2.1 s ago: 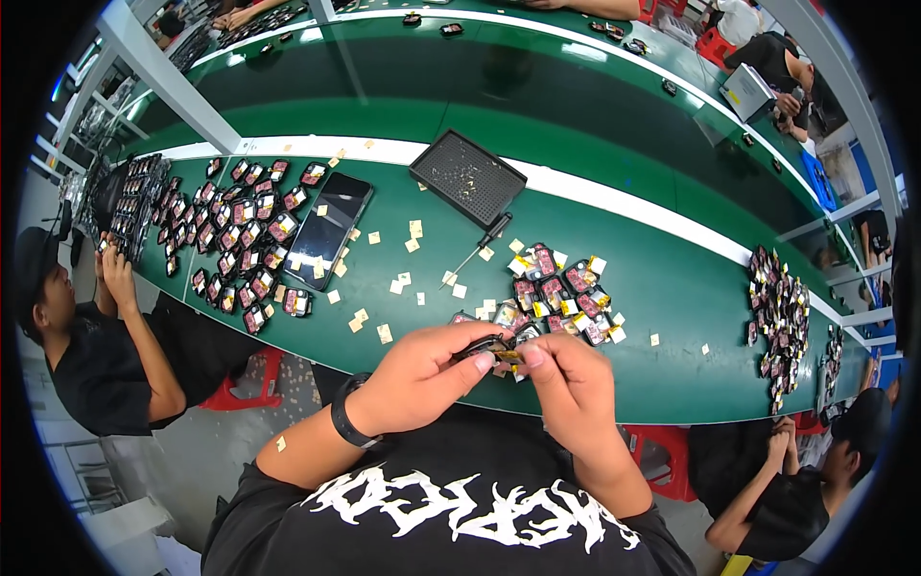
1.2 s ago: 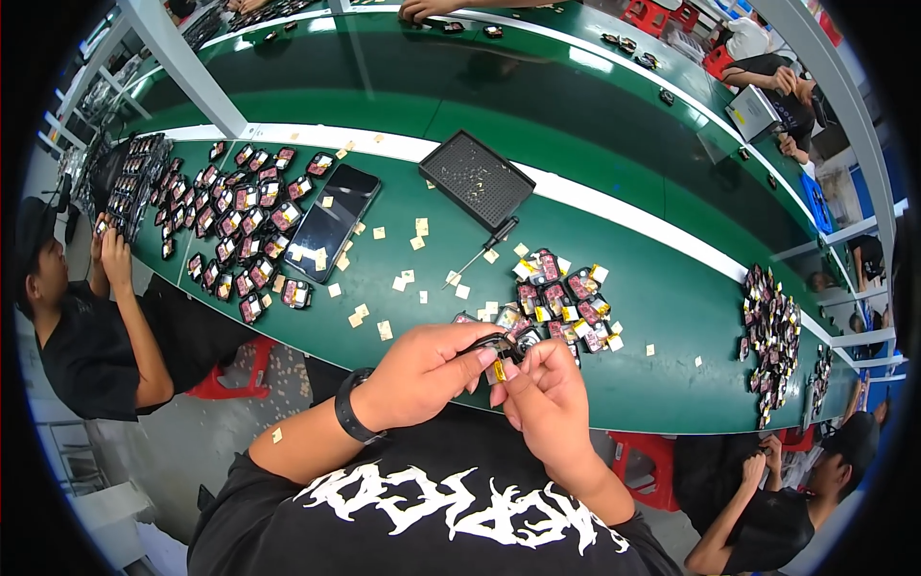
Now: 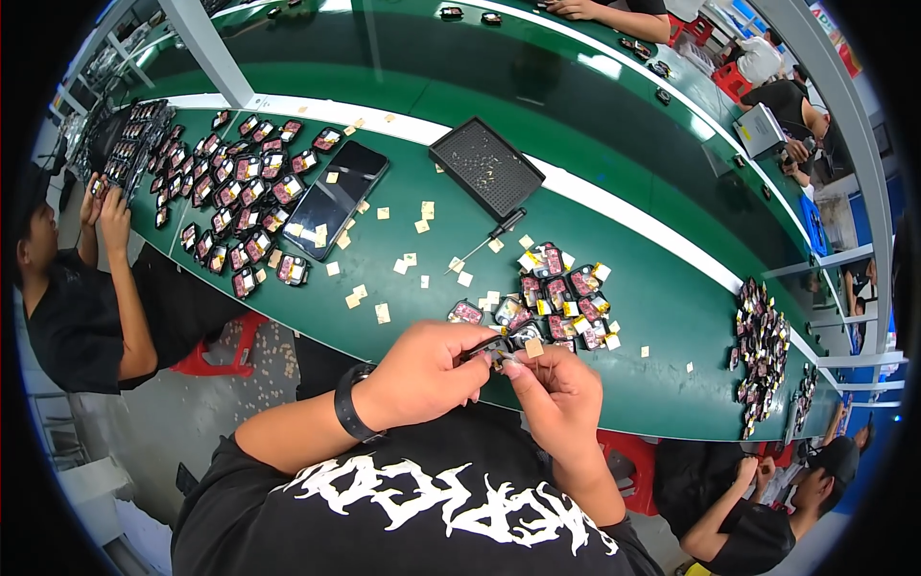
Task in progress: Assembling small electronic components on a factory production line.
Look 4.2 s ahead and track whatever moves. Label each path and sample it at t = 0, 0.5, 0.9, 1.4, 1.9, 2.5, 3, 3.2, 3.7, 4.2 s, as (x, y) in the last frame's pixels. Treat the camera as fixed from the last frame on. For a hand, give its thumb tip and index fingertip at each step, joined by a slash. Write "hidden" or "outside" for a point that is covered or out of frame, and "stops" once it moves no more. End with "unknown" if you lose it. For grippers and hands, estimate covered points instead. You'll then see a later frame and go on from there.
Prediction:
black smartwatch case with red circuit board: (486, 347) (495, 361) (490, 363) (474, 368) (460, 390) (381, 328) (218, 170) hidden hidden hidden
black smartwatch case with red circuit board: hidden hidden hidden hidden hidden hidden (552, 256) (558, 257) (533, 270) (474, 321)
small beige adhesive backing square: (534, 348) (562, 342) (561, 349) (528, 360) (559, 392) (453, 366) (453, 366) (453, 366) hidden hidden
left hand: (489, 359)/(508, 349) (487, 374)/(515, 358) (483, 373)/(508, 338) (457, 377)/(486, 361) (428, 405)/(481, 355) (374, 335)/(398, 324) (221, 172)/(212, 171) (226, 166)/(220, 170) (458, 345)/(465, 268) (478, 334)/(483, 303)
right hand: (509, 365)/(515, 362) (511, 364)/(523, 354) (503, 374)/(513, 361) (478, 369)/(491, 383) (496, 394)/(501, 381) (564, 296)/(579, 264) (555, 265)/(569, 244) (549, 268)/(569, 256) (532, 270)/(546, 277) (543, 340)/(545, 371)

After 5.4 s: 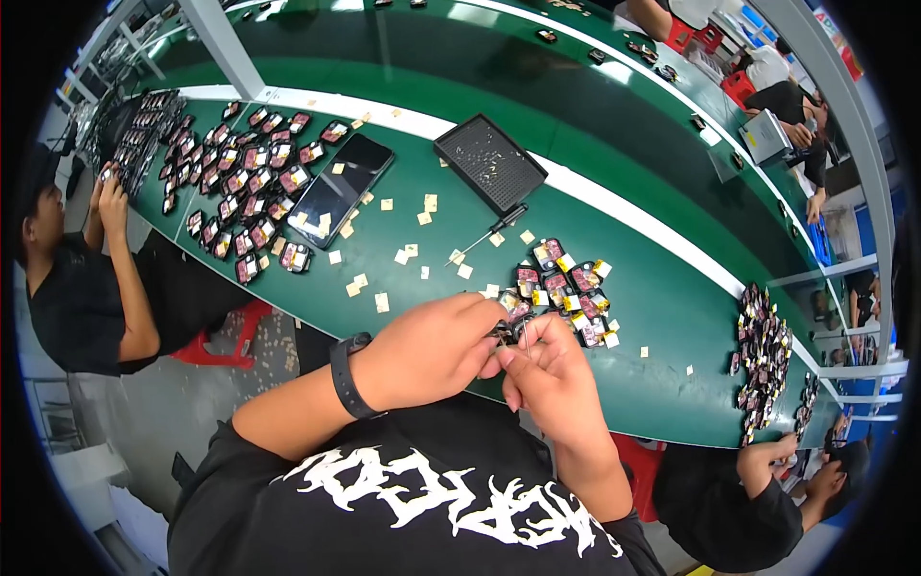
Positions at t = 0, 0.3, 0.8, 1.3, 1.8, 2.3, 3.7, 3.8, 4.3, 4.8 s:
black smartwatch case with red circuit board: (502, 333) (488, 336) (472, 356) (473, 348) (479, 340) (484, 345) (465, 344) (461, 343) (424, 322) (309, 255)
small beige adhesive backing square: hidden hidden hidden (499, 341) (508, 349) (542, 373) hidden hidden hidden hidden
left hand: (485, 343)/(498, 323) (479, 347)/(499, 327) (464, 367)/(479, 322) (483, 361)/(479, 358) (475, 350)/(493, 339) (475, 355)/(484, 343) (468, 348)/(482, 352) (464, 344)/(479, 350) (431, 322)/(440, 330) (307, 272)/(315, 239)
right hand: (503, 354)/(518, 346) (498, 356)/(509, 350) (473, 369)/(473, 341) (499, 351)/(503, 342) (501, 356)/(507, 345) (495, 367)/(500, 358) (534, 343)/(538, 333) (549, 339)/(553, 329) (596, 285)/(622, 265) (608, 282)/(617, 273)

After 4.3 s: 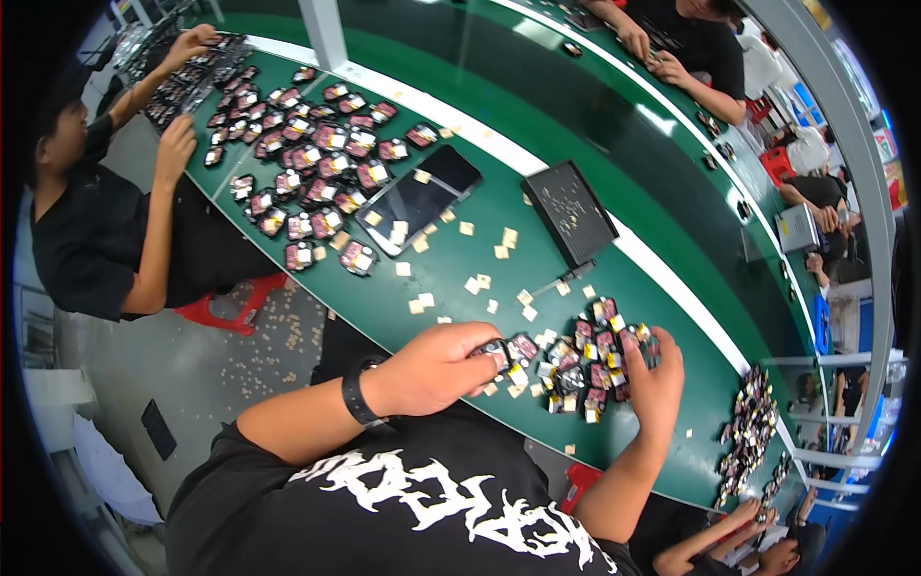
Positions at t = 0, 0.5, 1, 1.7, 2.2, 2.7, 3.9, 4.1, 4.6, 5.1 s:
black smartwatch case with red circuit board: (491, 357) (383, 263) (304, 109) hidden hidden hidden hidden hidden hidden hidden
black smartwatch case with red circuit board: (646, 346) (652, 345) (656, 344) (573, 362) (546, 369) (552, 381) (563, 396) (562, 398) stops
left hand: (500, 359)/(503, 367) (378, 281)/(392, 247) (306, 122)/(301, 123) (561, 376)/(584, 351) (545, 382)/(562, 360) (548, 383)/(561, 363) (563, 404)/(573, 389) (560, 407)/(568, 393) (558, 405)/(558, 398) (557, 404)/(565, 387)
right hand: (634, 345)/(658, 331) (642, 344)/(650, 337) (654, 347)/(658, 351) (593, 394)/(594, 388) (612, 415)/(577, 441) (603, 419)/(569, 466) (576, 425)/(585, 428) (576, 419)/(587, 425) (561, 424)/(576, 433) (562, 436)/(594, 408)

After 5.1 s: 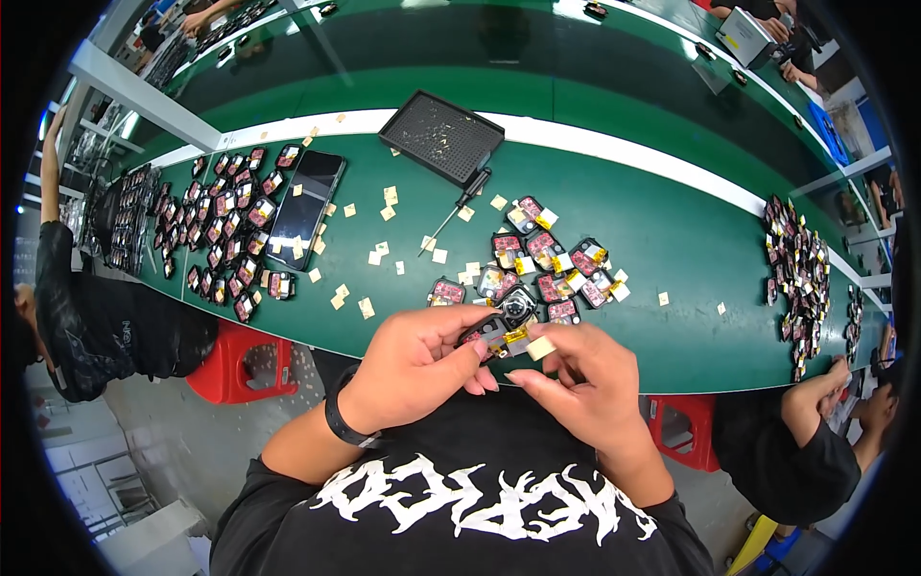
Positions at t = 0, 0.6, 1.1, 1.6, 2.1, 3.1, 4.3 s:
black smartwatch case with red circuit board: (486, 336) (498, 338) (502, 348) (499, 361) (488, 376) (488, 383) (443, 313)
small beige adhesive backing square: (540, 347) (547, 350) (551, 342) hidden hidden (540, 398) hidden
left hand: (485, 343)/(500, 318) (496, 351)/(516, 330) (496, 366)/(524, 332) (489, 380)/(523, 351) (463, 388)/(507, 347) (459, 407)/(506, 356) (428, 339)/(442, 263)
right hand: (519, 375)/(534, 330) (526, 362)/(529, 345) (520, 359)/(522, 354) (504, 366)/(532, 344) (600, 378)/(567, 431) (554, 410)/(554, 394) (490, 406)/(511, 394)

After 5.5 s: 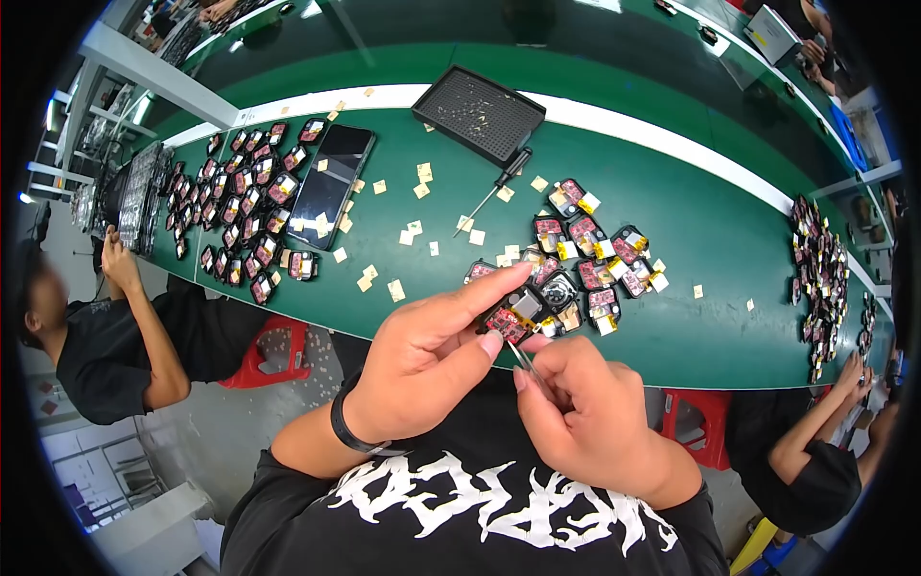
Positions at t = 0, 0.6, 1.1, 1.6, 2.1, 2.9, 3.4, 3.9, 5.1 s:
black smartwatch case with red circuit board: (514, 315) (512, 337) (517, 352) (516, 363) (514, 366) (509, 365) (483, 378) (494, 382) (491, 372)
metal tweezers: (530, 370) (547, 374) (550, 375) (545, 389) (541, 391) (536, 390) (535, 407) (537, 403) hidden
left hand: (490, 342)/(524, 271) (481, 351)/(524, 301) (473, 366)/(530, 321) (487, 377)/(542, 331) (496, 372)/(535, 330) (489, 380)/(527, 326) (473, 369)/(518, 337) (474, 408)/(523, 342) (483, 406)/(525, 327)
right hand: (521, 375)/(541, 369) (551, 392)/(563, 373) (584, 399)/(576, 369) (564, 394)/(560, 381) (555, 404)/(560, 383) (549, 403)/(557, 384) (551, 418)/(560, 403) (565, 416)/(560, 399) (511, 427)/(498, 377)

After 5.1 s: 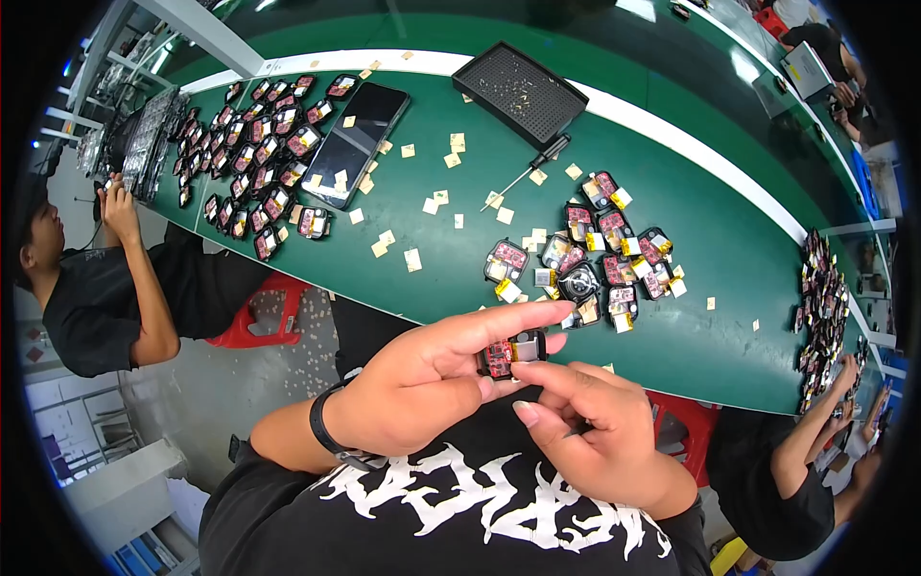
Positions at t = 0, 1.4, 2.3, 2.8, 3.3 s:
black smartwatch case with red circuit board: (512, 354) (510, 366) (496, 365) (500, 375) hidden
metal tweezers: hidden (542, 389) (550, 397) (527, 396) (519, 399)
left hand: (501, 390)/(551, 311) (503, 390)/(545, 329) (478, 375)/(528, 328) (482, 391)/(531, 338) unknown
right hand: (524, 415)/(520, 361) (548, 402)/(552, 377) (570, 418)/(568, 386) (575, 413)/(561, 384) (554, 412)/(546, 390)

